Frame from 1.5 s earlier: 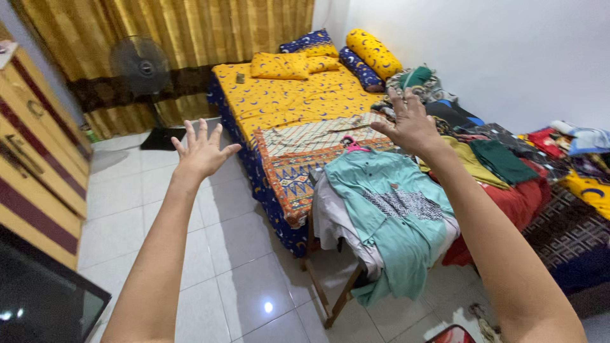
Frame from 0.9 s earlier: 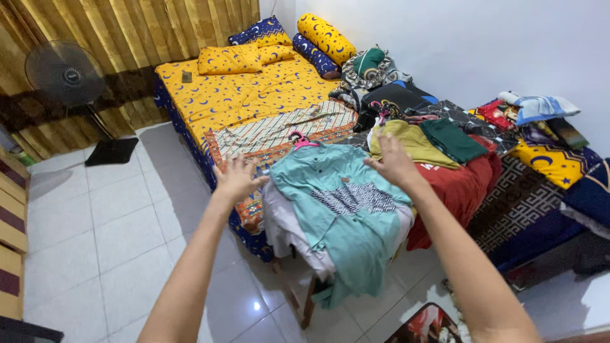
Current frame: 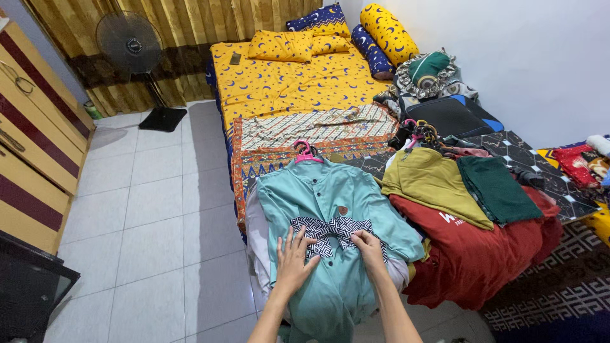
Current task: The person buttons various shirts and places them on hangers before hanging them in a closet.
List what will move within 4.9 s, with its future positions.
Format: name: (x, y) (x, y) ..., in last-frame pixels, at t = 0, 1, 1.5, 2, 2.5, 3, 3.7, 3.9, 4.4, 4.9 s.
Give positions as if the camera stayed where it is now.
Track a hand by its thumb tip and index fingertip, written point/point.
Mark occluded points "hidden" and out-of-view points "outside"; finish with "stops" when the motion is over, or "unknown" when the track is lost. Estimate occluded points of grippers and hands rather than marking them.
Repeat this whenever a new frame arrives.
left hand: (319, 256)/(313, 241) (333, 261)/(331, 261) (334, 259)/(332, 259) (332, 259)/(329, 259) (331, 258)/(331, 261) (328, 258)/(327, 262) (331, 259)/(328, 261) (330, 259)/(329, 261) (328, 261)/(324, 261) (328, 259)/(324, 249)
right hand: (352, 236)/(351, 237) (343, 260)/(343, 259) (341, 264)/(341, 260) (341, 262)/(337, 259) (335, 264)/(337, 263) (340, 263)/(336, 260) (337, 267)/(337, 265) (337, 266)/(337, 264) (334, 263)/(334, 260) (334, 261)/(335, 261)

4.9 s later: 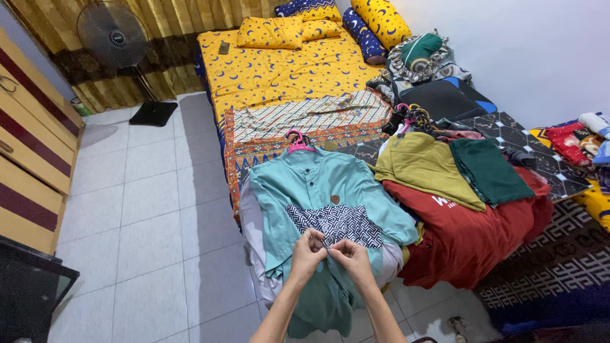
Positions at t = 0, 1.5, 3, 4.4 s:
teal button shirt on pink hanger: (328, 221) (329, 224) (314, 227) outside
left hand: (325, 249)/(321, 239) (320, 236)/(318, 224) (255, 233)/(260, 215) outside
right hand: (331, 251)/(332, 251) (337, 242)/(338, 243) (344, 174)/(350, 169) (22, 128)/outside

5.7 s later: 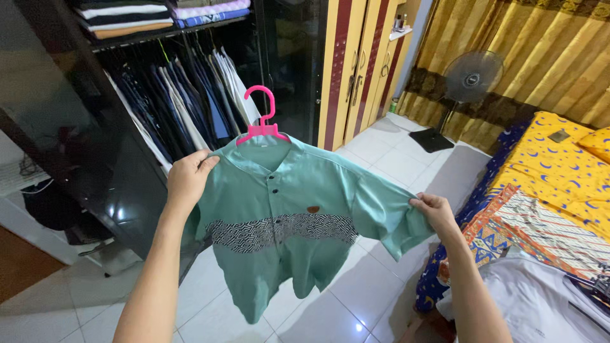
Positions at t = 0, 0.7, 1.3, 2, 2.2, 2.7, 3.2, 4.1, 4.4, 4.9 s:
teal button shirt on pink hanger: (284, 217) (264, 200) (252, 207) (287, 245) (301, 244) (367, 223) (358, 213) (367, 198) (367, 216) (329, 193)
left hand: (217, 157)/(212, 156) (173, 152)/(167, 156) (167, 157)/(162, 159) (251, 174)/(244, 177) (257, 188)/(253, 167) (232, 243)/(235, 237) (291, 244)/(298, 244) (370, 248)/(386, 246) (343, 231)/(351, 220) (257, 210)/(255, 210)
right hand: (413, 202)/(411, 204) (400, 229)/(386, 213) (434, 180)/(433, 186) (335, 166)/(340, 150) (323, 149)/(326, 144) (393, 124)/(402, 125) (407, 130)/(420, 131) (383, 110)/(388, 96) (379, 105)/(378, 98) (333, 94)/(338, 89)

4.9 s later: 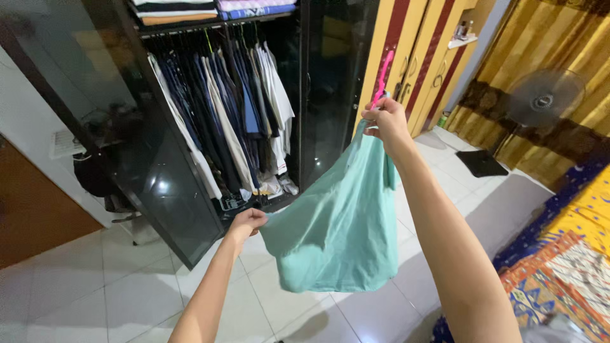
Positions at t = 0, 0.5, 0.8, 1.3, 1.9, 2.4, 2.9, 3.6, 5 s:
teal button shirt on pink hanger: (341, 219) (329, 185) (320, 148) (315, 139) (322, 126) (326, 131) (312, 133) (295, 110) (293, 104)
left hand: (265, 219)/(263, 219) (238, 165)/(231, 156) (233, 136)/(226, 125) (256, 113)/(251, 101) (275, 101)/(276, 90) (273, 95)/(270, 93) (269, 101)/(266, 101) (277, 86)/(281, 85) (271, 77)/(276, 65)
right hand: (364, 113)/(370, 109) (343, 106)/(343, 102) (335, 108)/(332, 103) (335, 109)/(331, 103) (336, 100)/(333, 98) (337, 111)/(335, 110) (318, 110)/(317, 108) (287, 67)/(290, 63) (286, 68)/(290, 72)

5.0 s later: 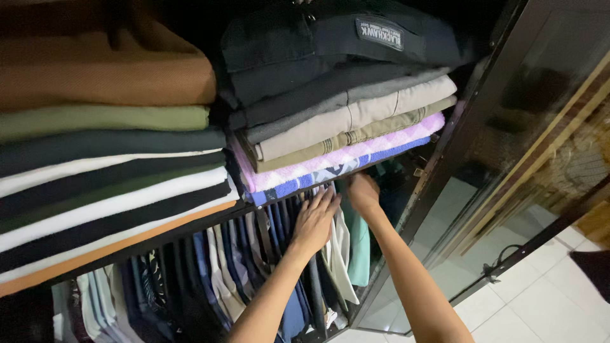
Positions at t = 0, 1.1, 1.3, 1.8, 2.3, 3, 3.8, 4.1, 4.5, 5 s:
teal button shirt on pink hanger: (357, 243) (340, 250) stops
left hand: (327, 219)/(337, 195) (349, 242)/(347, 195) (380, 249)/(369, 197) outside/(485, 276) outside unknown
right hand: (345, 177)/(350, 179) (403, 221)/(422, 179) (465, 249)/(504, 192) outside unknown

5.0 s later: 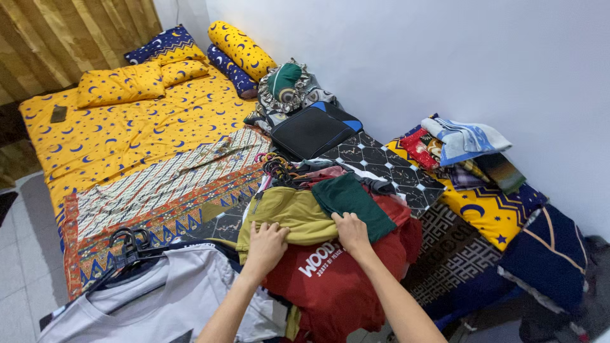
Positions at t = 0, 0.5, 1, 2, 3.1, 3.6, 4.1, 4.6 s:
mustard and dark green garments: (316, 213) (392, 149) (391, 159) (385, 164) stops
red Woodstock T-shirt on black hanger: (334, 272) (334, 272) (334, 272) (342, 239) outside outside outside outside
left hand: (284, 244)/(286, 228) (284, 209)/(263, 185) (281, 224)/(260, 202) (275, 231)/(245, 214) outside outside (161, 340)/(126, 329) (165, 341)/(133, 330)
right hand: (342, 224)/(337, 219) (420, 123)/(412, 124) (383, 162)/(384, 152) (349, 170)/(351, 160) (325, 136)/(325, 121) (135, 252)/(145, 236) (177, 320)/(173, 287) (216, 256)/(212, 243)

